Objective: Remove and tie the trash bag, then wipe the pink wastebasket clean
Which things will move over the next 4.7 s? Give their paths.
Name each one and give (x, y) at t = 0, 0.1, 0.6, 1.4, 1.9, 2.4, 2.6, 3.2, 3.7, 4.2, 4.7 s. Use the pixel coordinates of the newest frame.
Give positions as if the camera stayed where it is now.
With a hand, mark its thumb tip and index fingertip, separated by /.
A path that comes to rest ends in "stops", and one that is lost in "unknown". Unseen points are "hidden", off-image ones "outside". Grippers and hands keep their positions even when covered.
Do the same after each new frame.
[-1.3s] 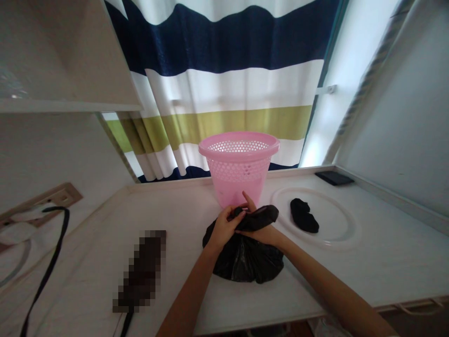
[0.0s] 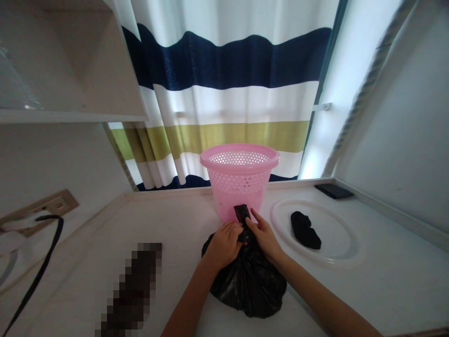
black trash bag: (246, 275) (246, 273) (244, 268) (246, 257) stops
left hand: (244, 240)/(246, 233) (242, 238)/(243, 233) (240, 229)/(235, 228) (234, 222)/(235, 220) stops
right hand: (249, 220)/(250, 208) (248, 221)/(252, 206) (245, 241)/(245, 232) (249, 234)/(244, 233) (250, 234)/(243, 235) (253, 223)/(251, 223) (248, 232)/(250, 228) (247, 231)/(245, 230) (246, 232)/(253, 237) (256, 224)/(255, 227) (251, 242)/(249, 232)

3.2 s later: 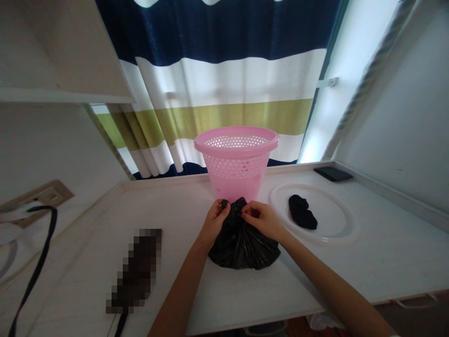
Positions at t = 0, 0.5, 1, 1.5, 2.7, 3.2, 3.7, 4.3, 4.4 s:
right hand: (243, 215)/(242, 215) (242, 216)/(250, 220) (253, 208)/(252, 211) (248, 225)/(245, 216) (270, 240)/(274, 242) (275, 245)/(272, 245) (278, 249)/(281, 250) (241, 224)/(244, 226) (243, 225)/(247, 228)

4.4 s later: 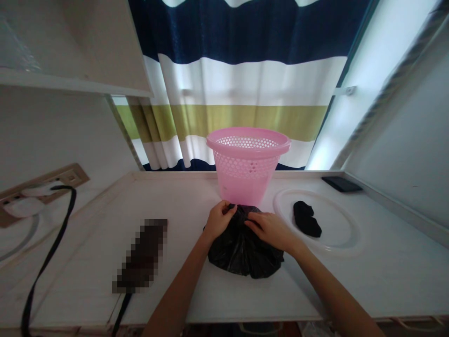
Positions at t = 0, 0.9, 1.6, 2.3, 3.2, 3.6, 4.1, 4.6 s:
left hand: (237, 208)/(235, 210) (238, 216)/(240, 215) (236, 217)/(238, 215) (235, 214)/(237, 212) (230, 208)/(233, 206) (231, 210)/(234, 206) (239, 258)/(231, 212) (242, 260)/(237, 220)
right hand: (248, 223)/(252, 226) (262, 245)/(261, 220) (272, 256)/(257, 243) (273, 271)/(258, 256) (271, 276)/(261, 257) (275, 273)/(264, 253) (250, 259)/(248, 213) (242, 256)/(241, 218)

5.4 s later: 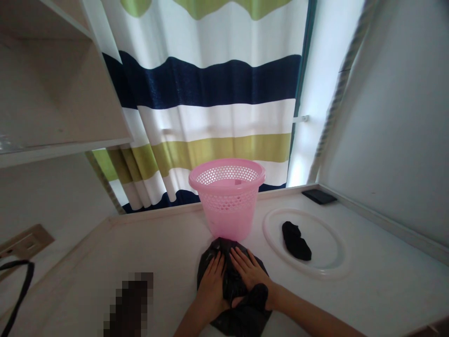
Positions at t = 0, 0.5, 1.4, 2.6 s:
black trash bag: (233, 286) (233, 285) (233, 286) (193, 280)
left hand: (235, 303)/(228, 260) (232, 298)/(229, 257) (231, 298)/(228, 259) (190, 289)/(193, 257)
right hand: (234, 304)/(230, 258) (234, 296)/(230, 257) (232, 304)/(229, 259) (187, 277)/(188, 252)

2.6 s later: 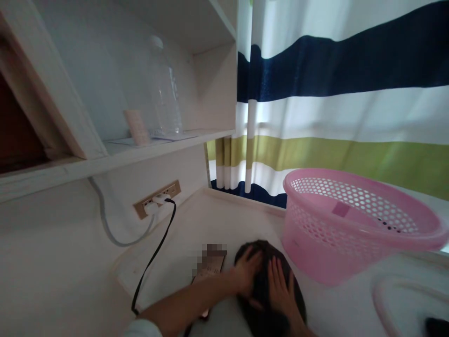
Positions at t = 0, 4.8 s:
black trash bag: (268, 288) (216, 218)
small black cloth: (438, 328) (286, 201)
right hand: (263, 281)/(270, 259) (300, 217)/(304, 216)

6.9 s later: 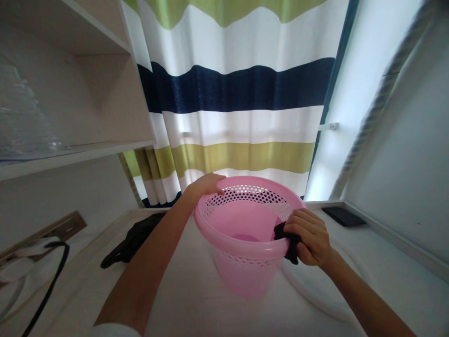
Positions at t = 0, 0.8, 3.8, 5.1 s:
pink wastebasket: (248, 234) (249, 237) (223, 250) (218, 255)
small black cloth: (288, 241) (298, 226) hidden (252, 289)
left hand: (226, 195)/(227, 179) (233, 193)/(237, 178) (218, 271)/(242, 259) unknown
right hand: (298, 246)/(285, 237) (314, 229)/(298, 230) unknown

